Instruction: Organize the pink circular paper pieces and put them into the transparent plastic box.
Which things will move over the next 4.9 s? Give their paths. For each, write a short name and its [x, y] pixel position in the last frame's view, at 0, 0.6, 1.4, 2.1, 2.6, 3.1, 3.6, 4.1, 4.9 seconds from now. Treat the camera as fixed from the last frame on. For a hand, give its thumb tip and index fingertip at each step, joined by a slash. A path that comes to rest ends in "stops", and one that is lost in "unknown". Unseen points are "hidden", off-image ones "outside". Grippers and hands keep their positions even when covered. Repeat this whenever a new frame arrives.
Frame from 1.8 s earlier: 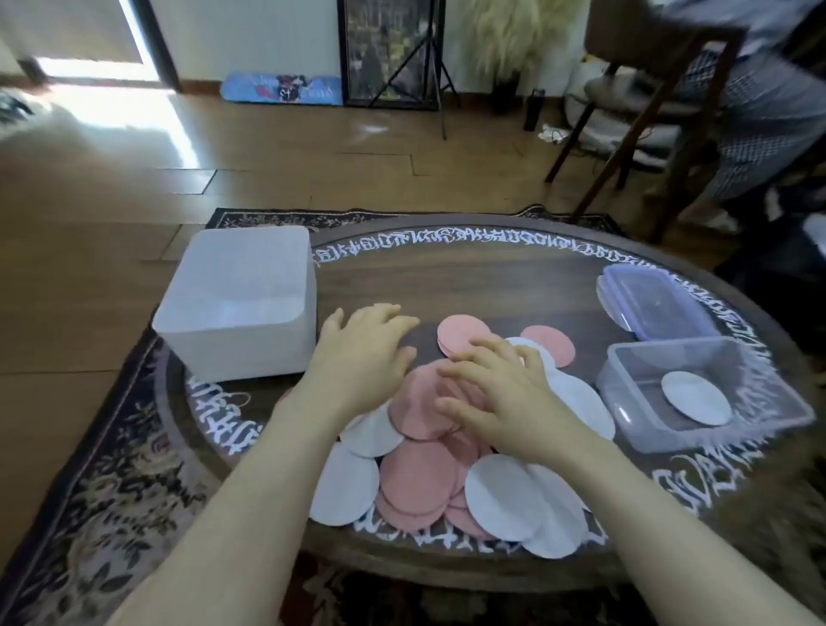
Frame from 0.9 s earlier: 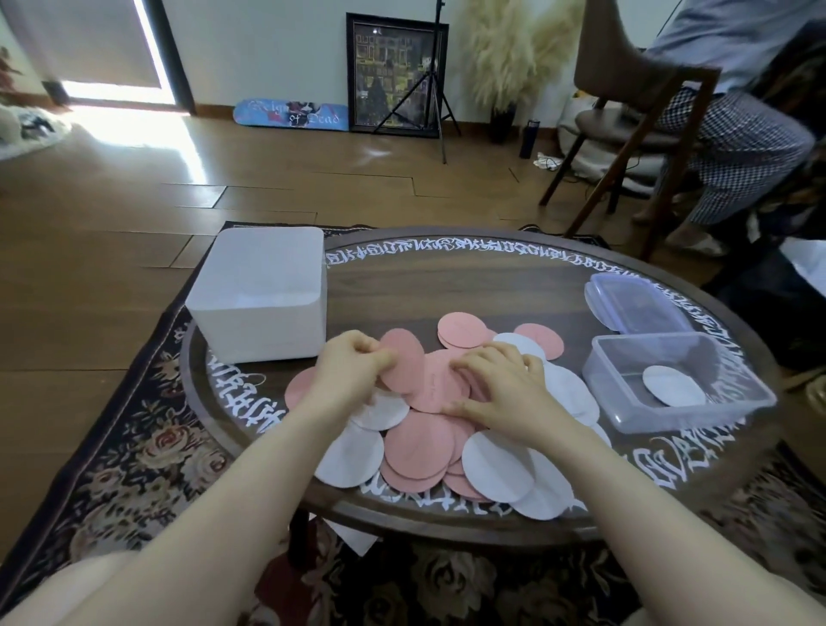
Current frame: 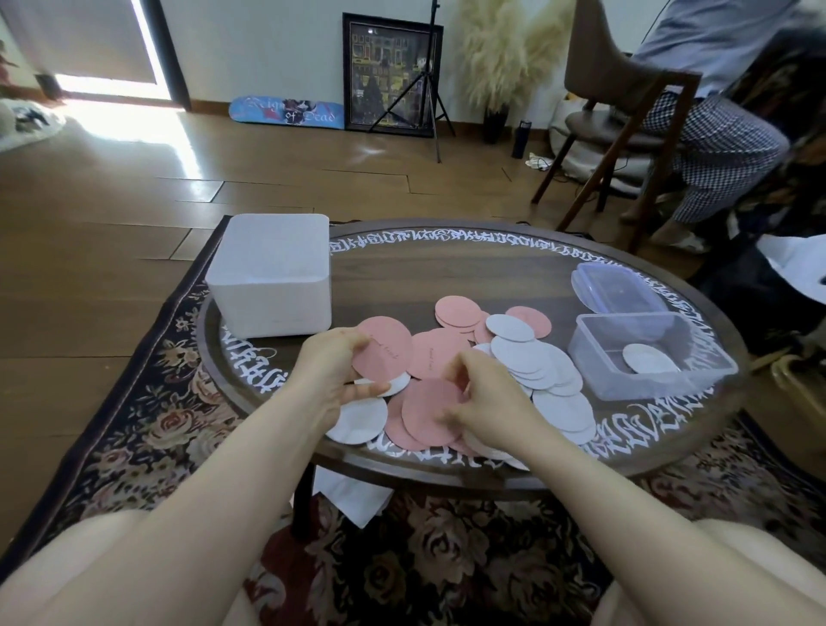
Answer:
stack of pink paper circles: [382, 348] [408, 350] [391, 336] [441, 353] [456, 374] [462, 376] [468, 369] [661, 324] [631, 366]
pink paper circle: [431, 410] [441, 363] hidden hidden hidden hidden hidden hidden hidden
left hand: [369, 338]/[375, 338] [407, 336]/[420, 347] [381, 327]/[385, 329] [439, 348]/[435, 339] [447, 361]/[438, 362] [446, 373]/[441, 372] [450, 366]/[443, 371] [594, 376]/[594, 332] [601, 372]/[608, 368]
right hand: [438, 415]/[448, 386] [459, 358]/[466, 377] [432, 433]/[415, 410] [470, 354]/[477, 362] [467, 376]/[468, 371] [471, 387]/[466, 375] [481, 382]/[488, 369] [674, 337]/[684, 328] [645, 376]/[642, 361]

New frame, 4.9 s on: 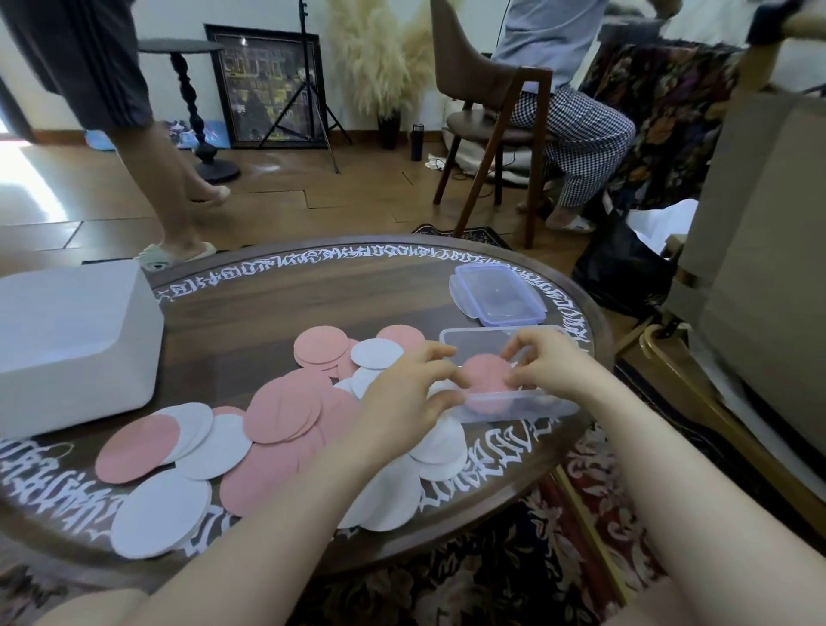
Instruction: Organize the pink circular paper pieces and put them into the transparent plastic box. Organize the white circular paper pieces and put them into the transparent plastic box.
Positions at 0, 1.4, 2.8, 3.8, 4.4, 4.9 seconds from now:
stack of pink paper circles: [488, 378] [454, 406] stops
stack of white paper circles: hidden [342, 488] [299, 440] [311, 436] [317, 434] [308, 434]
white paper circle: hidden hidden [390, 470] [371, 427] [327, 426] hidden
left hand: [459, 391]/[467, 384] [290, 495]/[299, 430] [291, 434]/[291, 413] [292, 421]/[313, 422] [306, 433]/[314, 422] [296, 431]/[304, 419]
right hand: [509, 382]/[504, 367] [341, 532]/[337, 433] [386, 493]/[408, 447] [400, 414]/[411, 434] [393, 466]/[399, 445] [397, 486]/[413, 448]

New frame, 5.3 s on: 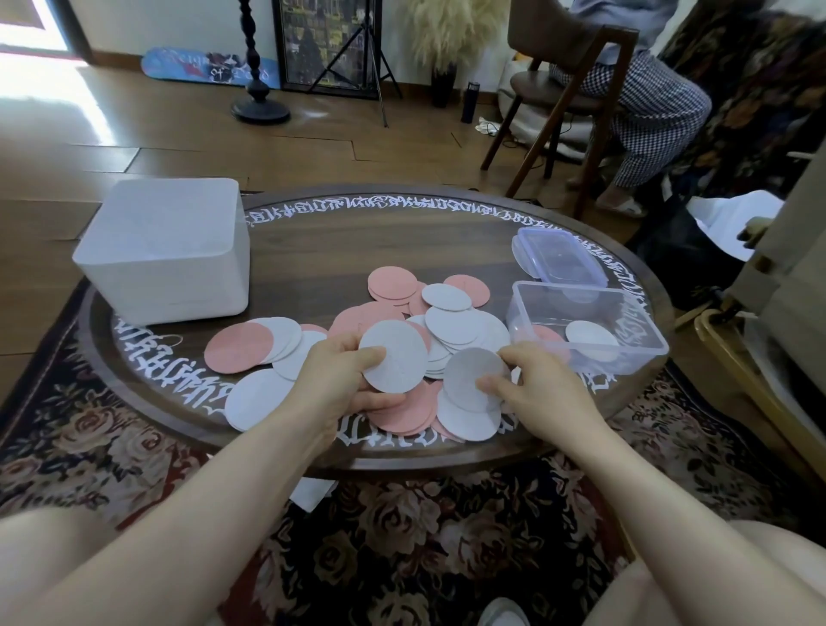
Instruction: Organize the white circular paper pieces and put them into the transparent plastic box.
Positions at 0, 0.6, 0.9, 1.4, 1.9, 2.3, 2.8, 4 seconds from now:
stack of white paper circles: [392, 356] [420, 366] [436, 372] [472, 396] [476, 392] [479, 365] [594, 327] [589, 333]
white paper circle: [475, 379] [447, 361] hidden hidden hidden hidden hidden hidden
left hand: [383, 353]/[389, 345] [407, 348]/[424, 351] [425, 369]/[435, 352] [455, 391]/[461, 382] [459, 385]/[460, 383] [457, 362]/[465, 359] [397, 391]/[399, 368] [375, 390]/[377, 336]
right hand: [479, 375]/[510, 386] [466, 366]/[459, 369] [455, 374]/[465, 382] [487, 401]/[502, 399] [499, 399]/[512, 395] [503, 362]/[511, 353] [618, 320]/[618, 317] [453, 399]/[445, 369]

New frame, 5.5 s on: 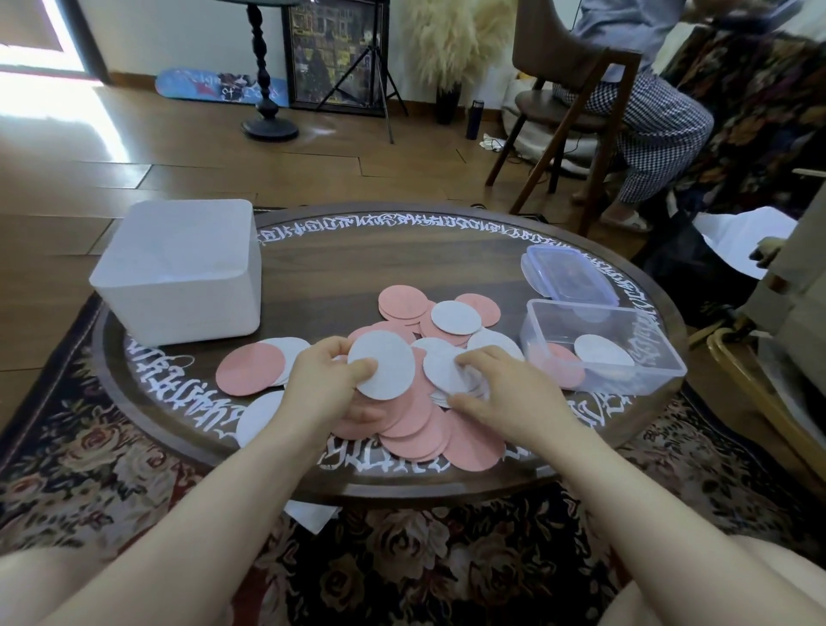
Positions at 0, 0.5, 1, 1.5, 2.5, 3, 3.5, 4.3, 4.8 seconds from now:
stack of white paper circles: [382, 364] [391, 372] [393, 371] [399, 368] [412, 368] [392, 359] [399, 365] [450, 393] [473, 419]
white paper circle: [452, 369] [470, 402] [480, 413] [480, 359] [426, 366] hidden hidden hidden hidden
white paper circle: hidden hidden hidden [479, 411] [479, 406] [477, 406] [503, 375] hidden hidden
left hand: [370, 363]/[370, 357] [379, 370]/[384, 361] [380, 367]/[384, 356] [380, 351]/[392, 354] [400, 367]/[399, 350] [375, 365]/[377, 346] [383, 365]/[386, 348] [439, 394]/[439, 368] [457, 414]/[466, 396]
right hand: [449, 391]/[455, 353] [466, 440]/[470, 363] [477, 405]/[466, 394] [498, 367]/[508, 383] [484, 412]/[486, 390] [476, 433]/[482, 409] [531, 359]/[528, 377] [472, 404]/[479, 373] [481, 428]/[495, 425]

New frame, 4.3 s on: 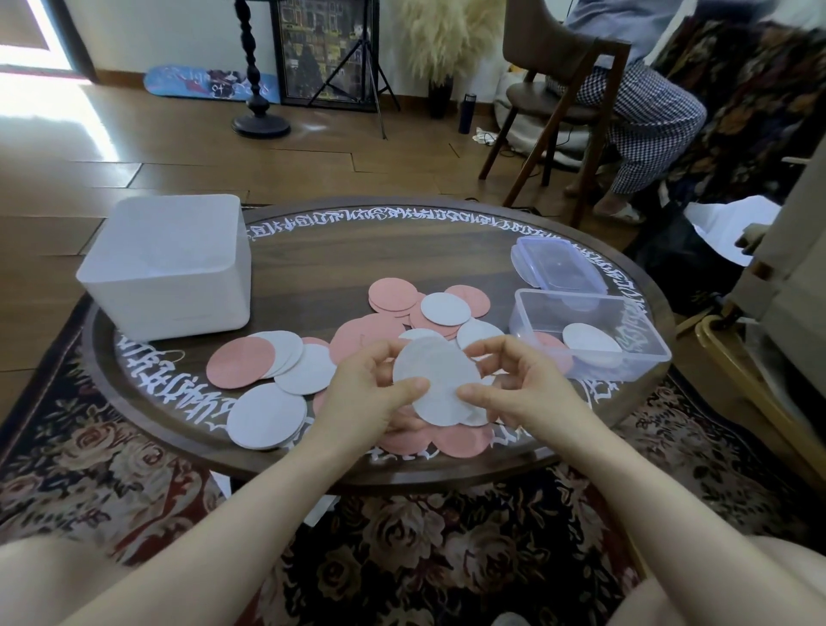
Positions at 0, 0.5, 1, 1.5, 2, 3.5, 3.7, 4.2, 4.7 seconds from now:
stack of white paper circles: [436, 379] [458, 405] [465, 404] [497, 340] [596, 329] [592, 342] stops
stack of white paper circles: [469, 401] [469, 401] [469, 401] [469, 401] hidden [472, 396] [470, 391] [454, 368] [361, 336]
left hand: [426, 381]/[426, 356] [444, 400]/[454, 383] [446, 399]/[449, 395] [481, 342]/[489, 338] [518, 406]/[549, 352] [414, 390]/[427, 345] [402, 403]/[414, 363] [441, 370]/[438, 347] [353, 329]/[360, 328]
right hand: [459, 391]/[466, 361] [468, 414]/[481, 411] [482, 414]/[491, 406] [523, 340]/[530, 331] [610, 324]/[620, 319] [462, 429]/[466, 383] [467, 411]/[471, 393] [486, 357]/[483, 367] [439, 358]/[434, 335]

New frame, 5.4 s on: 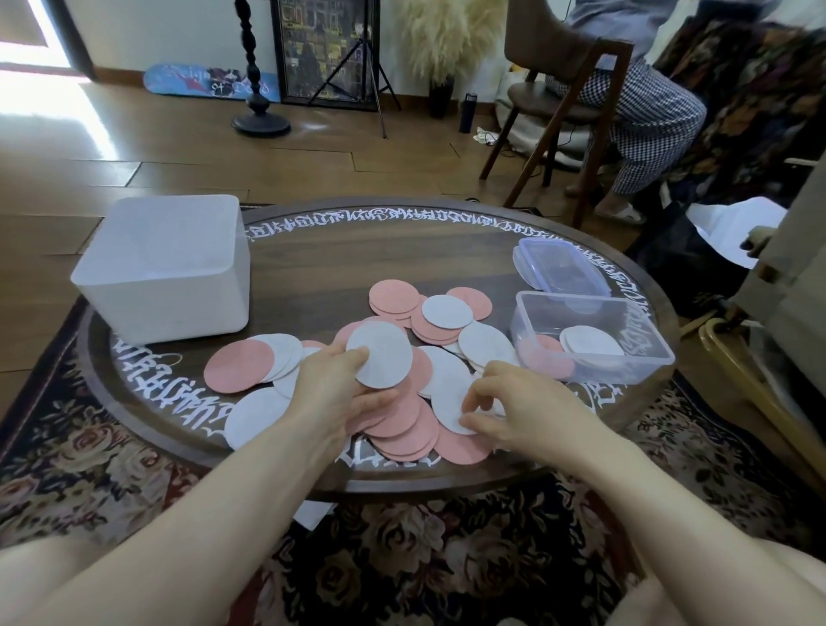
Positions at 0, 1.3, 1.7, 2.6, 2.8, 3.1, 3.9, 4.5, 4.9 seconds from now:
stack of white paper circles: [379, 354] [421, 376] [381, 352] [391, 359] [389, 358] [397, 361] [463, 399] [473, 413] [485, 401]
white paper circle: [458, 403] [436, 366] hidden hidden hidden hidden hidden hidden hidden
white paper circle: hidden hidden [441, 372] [452, 386] [457, 387] [478, 374] hidden hidden hidden
left hand: [363, 350]/[369, 342] [428, 364]/[425, 364] [381, 349]/[375, 337] [376, 346]/[384, 343] [378, 349]/[385, 341] [392, 351]/[393, 340] [452, 386]/[443, 392] [463, 410]/[464, 387] [462, 397]/[471, 384]
right hand: [456, 409]/[462, 405] [461, 363]/[468, 368] [464, 388]/[452, 371] [446, 414]/[455, 358] [463, 400]/[464, 355] [499, 355]/[501, 357] [477, 403]/[490, 397] [489, 420]/[494, 410] [501, 409]/[508, 397]

